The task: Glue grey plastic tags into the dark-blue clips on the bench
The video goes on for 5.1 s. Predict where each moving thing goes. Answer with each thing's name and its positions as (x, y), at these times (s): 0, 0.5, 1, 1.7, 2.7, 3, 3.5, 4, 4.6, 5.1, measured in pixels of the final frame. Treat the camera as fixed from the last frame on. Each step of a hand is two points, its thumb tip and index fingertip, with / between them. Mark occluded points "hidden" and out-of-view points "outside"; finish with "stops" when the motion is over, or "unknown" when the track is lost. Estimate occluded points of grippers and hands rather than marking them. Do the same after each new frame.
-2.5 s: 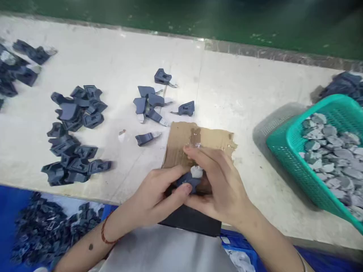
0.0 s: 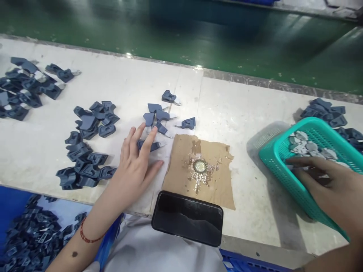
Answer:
dark-blue clip with grey tag: (152, 146) (158, 133) stops
dark-blue clip: hidden hidden (112, 133) (169, 163) (185, 172) (185, 175) (187, 176) (187, 176) (189, 179) (188, 181)
grey plastic tag: hidden hidden (288, 163) (253, 160) (213, 162) (217, 162) (205, 164) (203, 163) (204, 173) (199, 176)
left hand: (159, 159)/(156, 127) (150, 141)/(137, 108) (115, 136)/(113, 123) (176, 168)/(176, 159) (187, 176)/(191, 168) (188, 180)/(191, 172) (190, 182)/(196, 172) (190, 183)/(196, 172) (194, 185)/(196, 178) (193, 186)/(197, 180)

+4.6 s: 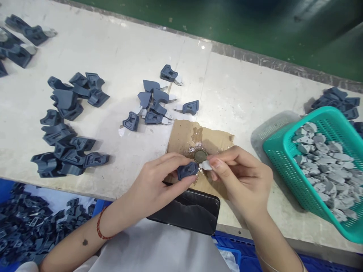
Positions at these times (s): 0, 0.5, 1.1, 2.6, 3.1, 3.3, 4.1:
dark-blue clip: (188, 170) (187, 172) (191, 180) (123, 93) (123, 93) (123, 93) (129, 88)
grey plastic tag: (206, 165) (199, 168) (200, 171) (136, 90) (136, 90) (136, 90) hidden
left hand: (192, 176)/(196, 169) (192, 178)/(196, 171) (197, 182)/(188, 189) (107, 101)/(94, 69) (103, 127)/(102, 119) (127, 130)/(115, 88) (167, 125)/(154, 85)
right hand: (209, 161)/(208, 166) (199, 166)/(201, 173) (183, 187)/(189, 150) (215, 159)/(215, 139) (220, 155)/(219, 137) (223, 155)/(223, 136) (229, 158)/(230, 136)

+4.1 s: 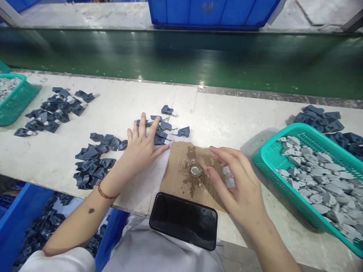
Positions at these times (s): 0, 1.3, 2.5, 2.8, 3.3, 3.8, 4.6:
dark-blue clip: (141, 122) (151, 109) stops
dark-blue clip: hidden (144, 154) (178, 175) (178, 176) (179, 178) (179, 177) (176, 174)
grey plastic tag: hidden (255, 160) (206, 162) (207, 163) (207, 160) (195, 170) (198, 170)
left hand: (168, 146)/(157, 118) (147, 158)/(149, 151) (179, 181)/(184, 172) (181, 182)/(184, 175) (182, 182)/(185, 175) (181, 181)/(184, 170) (181, 179)/(184, 174)
right hand: (212, 168)/(207, 151) (252, 162)/(249, 154) (209, 162)/(203, 158) (207, 162)/(207, 159) (209, 157)/(210, 161) (198, 167)/(201, 180) (202, 166)/(200, 167)

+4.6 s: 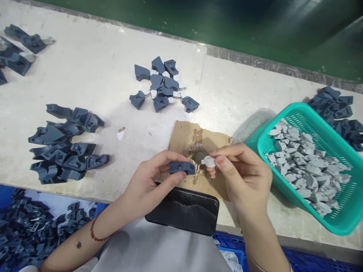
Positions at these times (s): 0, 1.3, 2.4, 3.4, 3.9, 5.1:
dark-blue clip: (182, 168) (214, 115) (251, 96) stops
grey plastic tag: (209, 161) (208, 188) (214, 161) (202, 168) (196, 168) (192, 174)
dark-blue clip: (94, 122) (94, 122) (134, 140) (182, 165) (182, 168) (181, 176)
left hand: (185, 171)/(190, 165) (224, 123)/(213, 106) (142, 146)/(138, 131) (186, 163)/(193, 164) (188, 165)/(193, 172) (190, 178)/(179, 189)
right hand: (214, 155)/(211, 157) (215, 181)/(213, 186) (223, 154)/(218, 158) (206, 169)/(205, 164) (201, 168)/(200, 165) (196, 175)/(195, 177)

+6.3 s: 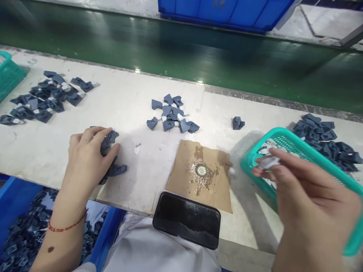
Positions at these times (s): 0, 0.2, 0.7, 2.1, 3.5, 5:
dark-blue clip: (111, 138) (111, 137) (166, 156) (188, 176) (193, 183) (192, 179)
grey plastic tag: (269, 162) (227, 165) (209, 168) (213, 179) (205, 182) (206, 182)
left hand: (120, 142)/(113, 131) (119, 137)/(115, 132) (169, 159)/(170, 153) (191, 182)/(188, 175) (195, 188)/(190, 184) (192, 184)/(194, 171)
right hand: (268, 168)/(275, 150) (229, 165)/(229, 161) (212, 170)/(210, 170) (216, 174)/(219, 179) (205, 176)/(210, 186) (217, 179)/(209, 180)

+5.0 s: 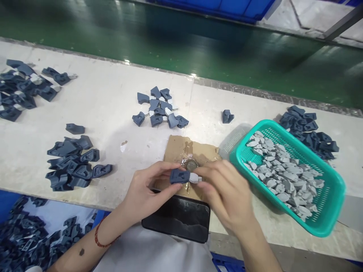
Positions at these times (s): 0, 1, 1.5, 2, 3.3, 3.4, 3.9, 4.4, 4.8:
dark-blue clip: (180, 176) (151, 129) stops
grey plastic tag: (195, 178) (159, 124) stops
dark-blue clip: (75, 128) (75, 129) (122, 144) (158, 162) (174, 173) (174, 174) (173, 170) (178, 175) (178, 176)
grey plastic tag: hidden (265, 159) (199, 166) (194, 164) (206, 165) (206, 166) (210, 167) (193, 175) (189, 176)
left hand: (180, 182)/(182, 167) (87, 128)/(85, 124) (133, 139)/(134, 135) (169, 164)/(170, 157) (184, 177)/(178, 170) (183, 176)/(177, 172) (183, 176)/(181, 170) (184, 177)/(193, 174) (184, 177)/(190, 179)
right hand: (205, 175)/(197, 176) (254, 166)/(266, 156) (201, 165)/(199, 164) (198, 166)/(195, 167) (206, 169)/(205, 161) (206, 169)/(206, 162) (211, 166)/(207, 162) (195, 172)/(193, 169) (193, 175)/(190, 176)

